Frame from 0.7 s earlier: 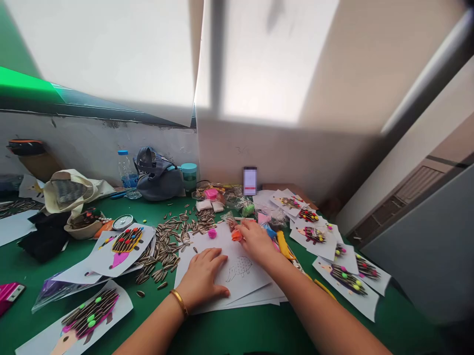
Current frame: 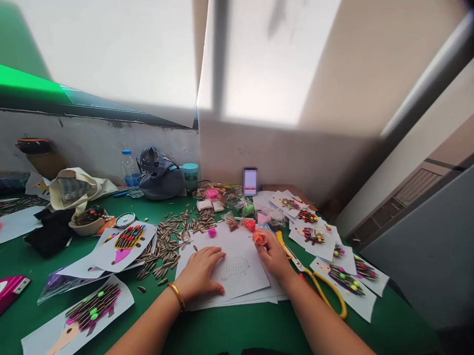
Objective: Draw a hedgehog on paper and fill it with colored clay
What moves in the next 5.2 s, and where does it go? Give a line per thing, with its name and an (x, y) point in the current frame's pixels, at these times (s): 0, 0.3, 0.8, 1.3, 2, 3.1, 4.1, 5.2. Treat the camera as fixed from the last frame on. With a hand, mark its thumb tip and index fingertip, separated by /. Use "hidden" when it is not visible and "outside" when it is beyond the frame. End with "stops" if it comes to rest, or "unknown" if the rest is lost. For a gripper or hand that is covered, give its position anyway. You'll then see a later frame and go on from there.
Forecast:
orange clay in plastic wrap: (258, 239) (252, 238) (238, 251) (238, 254) (235, 264) (234, 259) (237, 257) (241, 236)
left hand: (223, 295)/(226, 255) (228, 274)/(227, 252) (233, 246)/(236, 249) (236, 257)/(234, 249) (237, 258)/(228, 260) (226, 250)/(225, 257) (233, 259)/(232, 247) (223, 248)/(224, 246)
right hand: (257, 242)/(255, 235) (249, 243)/(246, 236) (237, 257)/(237, 241) (234, 259)/(236, 249) (229, 269)/(232, 263) (233, 269)/(228, 253) (237, 260)/(232, 261) (245, 243)/(242, 232)

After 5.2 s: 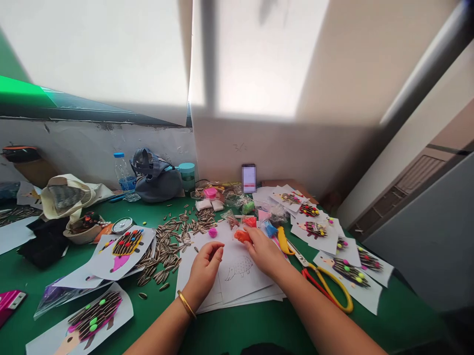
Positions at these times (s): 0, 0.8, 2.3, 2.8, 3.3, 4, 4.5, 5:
light pink clay in plastic wrap: (264, 214) hidden (240, 250) (241, 250) (233, 252) (239, 255) stops
left hand: (224, 249)/(225, 247) (231, 265)/(234, 258) (232, 246)/(230, 244) (237, 253)/(237, 247) (229, 252)/(232, 253) (234, 255)/(232, 251) (231, 254)/(234, 248) (227, 252)/(225, 258)
right hand: (246, 242)/(243, 231) (255, 216)/(258, 211) (239, 258)/(236, 244) (243, 251)/(236, 246) (236, 258)/(229, 245) (239, 258)/(235, 248) (235, 260)/(234, 244) (234, 261)/(234, 247)

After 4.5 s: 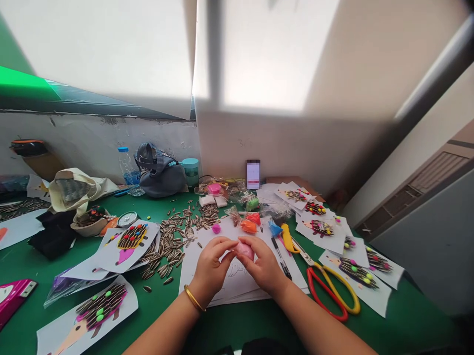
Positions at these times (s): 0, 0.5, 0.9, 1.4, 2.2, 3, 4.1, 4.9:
light pink clay in plastic wrap: (244, 250) (244, 253) (245, 250) (245, 250) (244, 250) (263, 224) (259, 234) (259, 234)
small piece of pale pink clay: hidden hidden hidden hidden hidden (224, 238) (229, 243) (239, 250)
left hand: (235, 250)/(238, 244) (231, 248)/(229, 254) (232, 247)/(232, 246) (231, 246)/(230, 251) (231, 247)/(231, 247) (229, 241)/(226, 232) (227, 240)/(229, 238) (241, 251)/(243, 251)
right hand: (239, 256)/(238, 241) (237, 257)/(237, 244) (239, 254)/(240, 239) (239, 255)/(239, 239) (238, 256)/(238, 239) (264, 224)/(262, 216) (246, 248)/(240, 237) (242, 251)/(240, 251)

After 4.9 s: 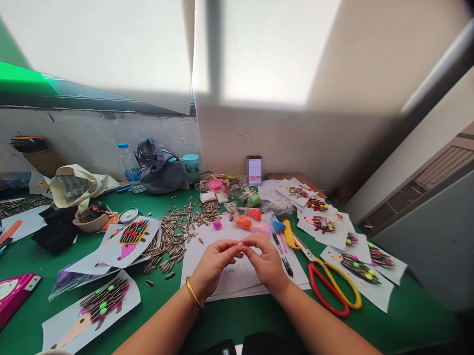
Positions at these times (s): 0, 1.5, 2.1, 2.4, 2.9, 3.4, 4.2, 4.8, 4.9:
left hand: (241, 247)/(244, 247) (239, 245)/(240, 250) (238, 245)/(239, 249) (238, 247)/(239, 247) (239, 246)/(240, 244) (238, 247)/(239, 246) (239, 246)/(240, 246) (242, 248)/(234, 231) (241, 248)/(235, 231)
right hand: (243, 246)/(241, 246) (238, 251)/(238, 255) (236, 253)/(235, 251) (239, 250)/(239, 256) (239, 251)/(239, 256) (238, 251)/(239, 258) (240, 249)/(238, 251) (235, 257)/(233, 245) (235, 256)/(233, 247)

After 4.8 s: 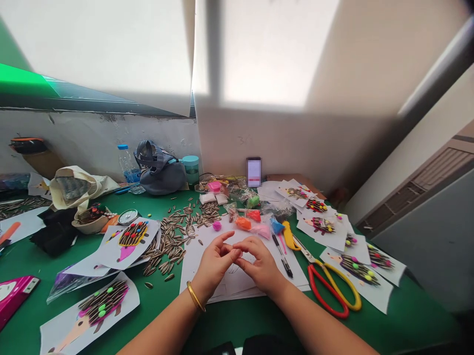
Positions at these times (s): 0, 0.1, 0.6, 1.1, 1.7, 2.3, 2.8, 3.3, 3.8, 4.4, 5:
small piece of pale pink clay: (235, 249) (235, 249) (235, 250) (236, 250) (236, 250) (240, 248) (240, 248) (241, 248) (247, 247) (253, 241) (254, 242)
left hand: (241, 250)/(234, 232) (241, 249)/(235, 233) (241, 249)/(234, 233) (242, 251)/(236, 236) (238, 245)/(235, 235) (243, 249)/(240, 253) (242, 249)/(240, 250) (242, 250)/(241, 252) (237, 274)/(238, 248) (232, 271)/(237, 245) (232, 277)/(234, 251)
right hand: (235, 259)/(232, 247) (235, 258)/(233, 249) (236, 256)/(233, 247) (235, 258)/(232, 250) (240, 252)/(237, 248) (244, 246)/(242, 250) (243, 247)/(243, 251) (243, 247)/(242, 251) (250, 242)/(250, 245) (255, 236)/(253, 238) (255, 236)/(254, 237)

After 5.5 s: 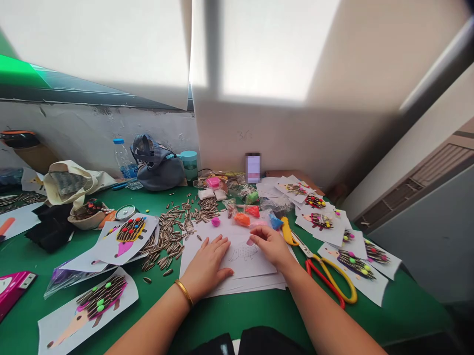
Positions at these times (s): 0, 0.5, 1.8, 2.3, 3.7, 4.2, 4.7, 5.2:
small piece of pale pink clay: (250, 242) (240, 256) (234, 252) stops
left hand: (231, 271)/(233, 245) (231, 271)/(233, 245) (233, 250)/(233, 254) (234, 250)/(232, 256) (229, 258)/(231, 256) (227, 263)/(234, 259) (232, 264)/(242, 260) (233, 265)/(242, 259)
right hand: (250, 236)/(250, 234) (240, 249)/(240, 250) (235, 250)/(236, 252) (237, 250)/(236, 252) (241, 252)/(239, 252) (238, 251)/(236, 254) (245, 246)/(239, 247) (247, 264)/(236, 260)

